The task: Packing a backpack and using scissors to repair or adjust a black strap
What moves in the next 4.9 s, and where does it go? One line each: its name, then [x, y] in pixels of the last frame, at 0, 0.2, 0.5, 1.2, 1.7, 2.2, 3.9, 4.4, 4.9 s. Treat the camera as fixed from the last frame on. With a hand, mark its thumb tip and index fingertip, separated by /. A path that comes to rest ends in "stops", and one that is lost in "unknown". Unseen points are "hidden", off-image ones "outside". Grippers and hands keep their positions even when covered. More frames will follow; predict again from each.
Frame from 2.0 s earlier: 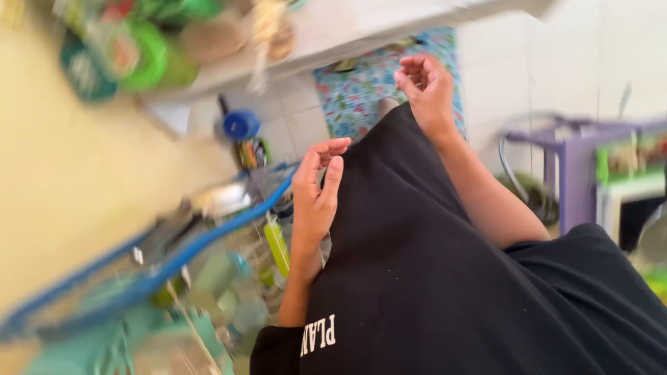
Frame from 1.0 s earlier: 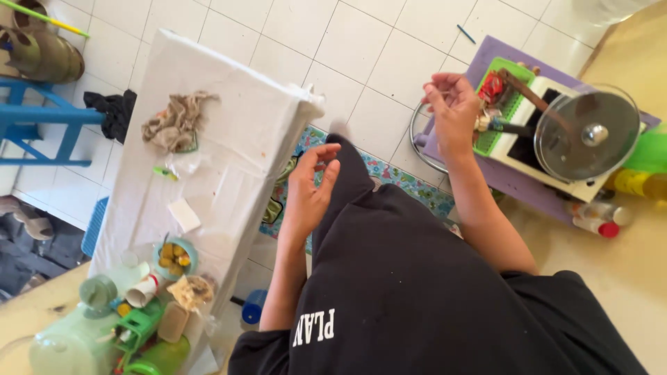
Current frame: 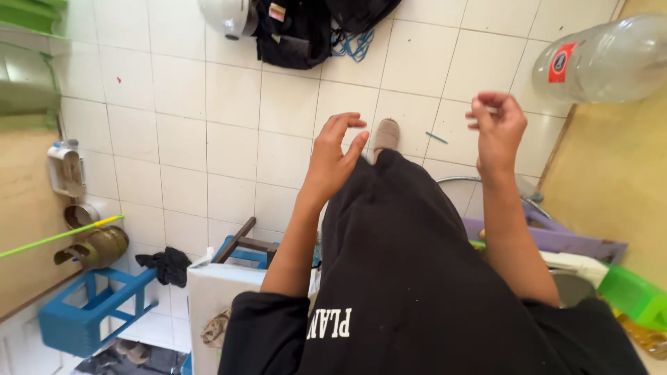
black and grey backpack: [362, 12] [362, 12] [362, 12] [359, 19] outside outside outside outside outside
left hand: [366, 133]/[364, 126] [381, 52]/[377, 44] [384, 20]/[378, 12] [387, 8]/[382, 12] outside outside outside outside outside
right hand: [475, 101]/[481, 96] [490, 8]/outside outside outside outside outside unknown

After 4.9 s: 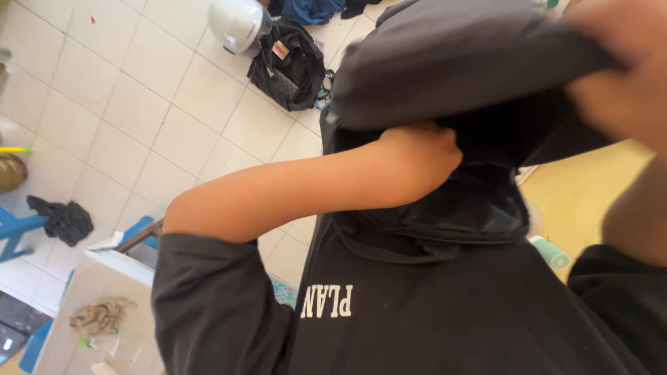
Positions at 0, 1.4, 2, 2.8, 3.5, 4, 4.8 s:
black and grey backpack: [459, 104] [428, 126] [325, 156] [316, 138] [294, 149] [293, 151] [298, 148]
black power adapter with cable: [339, 83] [339, 83] [339, 83] [347, 83] [355, 82] [367, 79] [350, 130]
left hand: [437, 154]/[429, 171] [418, 152]/[432, 137] [324, 192]/[324, 168] [310, 166]/[303, 170] [285, 169]/[279, 171] [280, 178]/[277, 176] [290, 178]/[286, 175]
right hand: [551, 57]/[552, 51] [438, 180]/[447, 169] [364, 91]/[362, 81] [343, 98]/[338, 88] [356, 80]/[344, 80] [369, 79]/[358, 69] [353, 125]/[342, 125]

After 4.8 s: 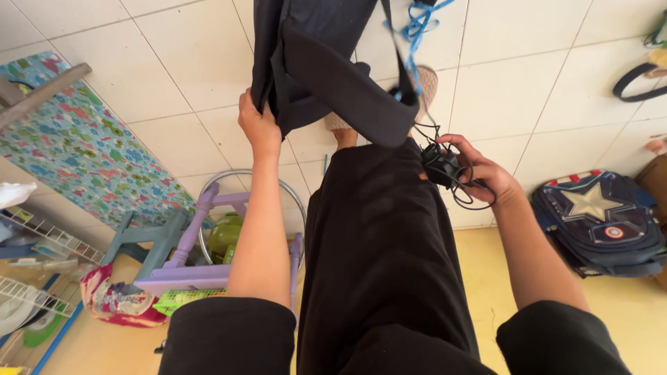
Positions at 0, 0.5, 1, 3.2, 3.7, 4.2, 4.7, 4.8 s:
black and grey backpack: [318, 57] [329, 66] [340, 72] [376, 70] [384, 85] [379, 93] [379, 86] [369, 84]
black power adapter with cable: [443, 167] [452, 172] [470, 177] hidden [447, 235] [372, 247] [387, 221] [390, 216]
left hand: [264, 98]/[261, 90] [293, 106]/[288, 93] [322, 118]/[321, 103] [369, 98]/[364, 84] [363, 107]/[357, 87] [372, 122]/[359, 100] [342, 113]/[330, 90] [329, 108]/[314, 86]
right hand: [461, 179]/[437, 136] [445, 164]/[434, 118] [487, 170]/[445, 142] unknown

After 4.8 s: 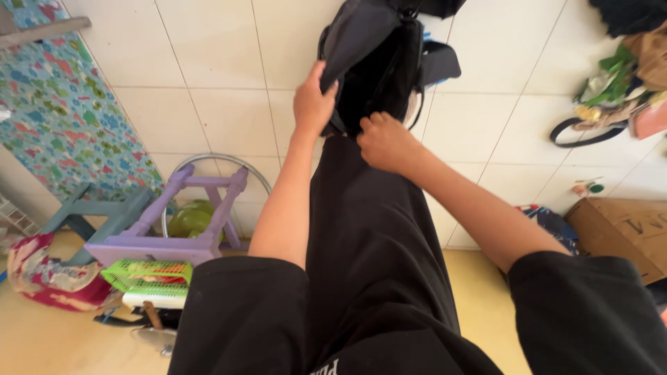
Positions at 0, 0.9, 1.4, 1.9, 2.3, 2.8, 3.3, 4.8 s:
black and grey backpack: [373, 63] [383, 63] [392, 46] [404, 68] [401, 71] [392, 70] [375, 76] [378, 72]
black power adapter with cable: [405, 88] [426, 65] [420, 68] [416, 50] [396, 67] [369, 67] [333, 45] [374, 70]
left hand: [335, 80]/[326, 59] [364, 94]/[381, 55] [392, 122]/[388, 75] [368, 94]/[415, 81] [367, 85]/[396, 64] [361, 92]/[389, 73] [318, 80]/[352, 40] [368, 108]/[382, 70]
right hand: [364, 146]/[370, 144] [426, 193]/[456, 232] [435, 86]/[489, 78] [379, 177]/[411, 194] [461, 161]/[459, 193] [377, 80]/[389, 73] [354, 97]/[352, 94] [385, 90]/[376, 59]

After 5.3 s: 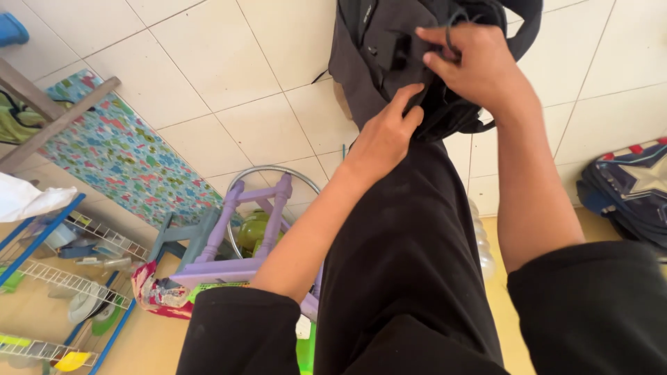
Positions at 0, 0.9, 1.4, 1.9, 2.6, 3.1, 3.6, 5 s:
black and grey backpack: [406, 63] [439, 54] [432, 51] [415, 50] [422, 49] [412, 42] [395, 39] outside
black power adapter with cable: [401, 50] [591, 173] [418, 122] [426, 121] [432, 43] hidden hidden hidden
left hand: [411, 118]/[417, 100] [412, 84]/[427, 52] [377, 86]/[394, 69] [341, 66]/[364, 27] [358, 77]/[384, 36] [360, 77]/[382, 36] [342, 75]/[358, 34] [330, 11]/outside
right hand: [423, 64]/[422, 35] outside [387, 93]/[395, 108] [397, 79]/[393, 76] [360, 69]/[358, 48] [425, 65]/[420, 58] [361, 71]/[371, 49] unknown

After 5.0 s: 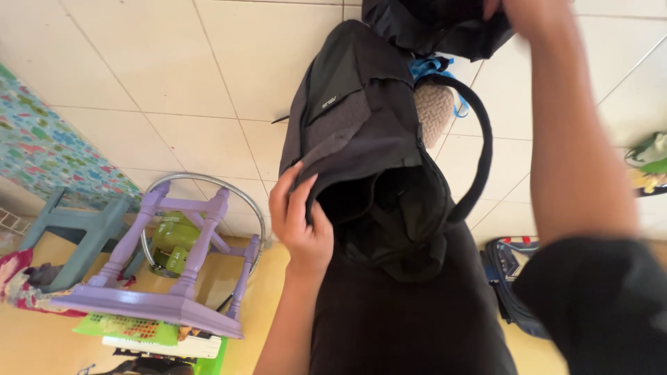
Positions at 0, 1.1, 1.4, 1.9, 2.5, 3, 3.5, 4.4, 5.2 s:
black and grey backpack: [365, 146] [368, 194] [361, 167] [353, 185] [352, 176] [364, 161] [352, 182] [372, 188] [407, 223]
left hand: [303, 192]/[317, 176] [317, 241]/[337, 218] [294, 218]/[305, 186] [284, 233]/[302, 209] [312, 270]/[248, 224] [340, 227]/[341, 221] [332, 234]/[328, 234] [331, 253]/[341, 255] [364, 300]/[359, 299]

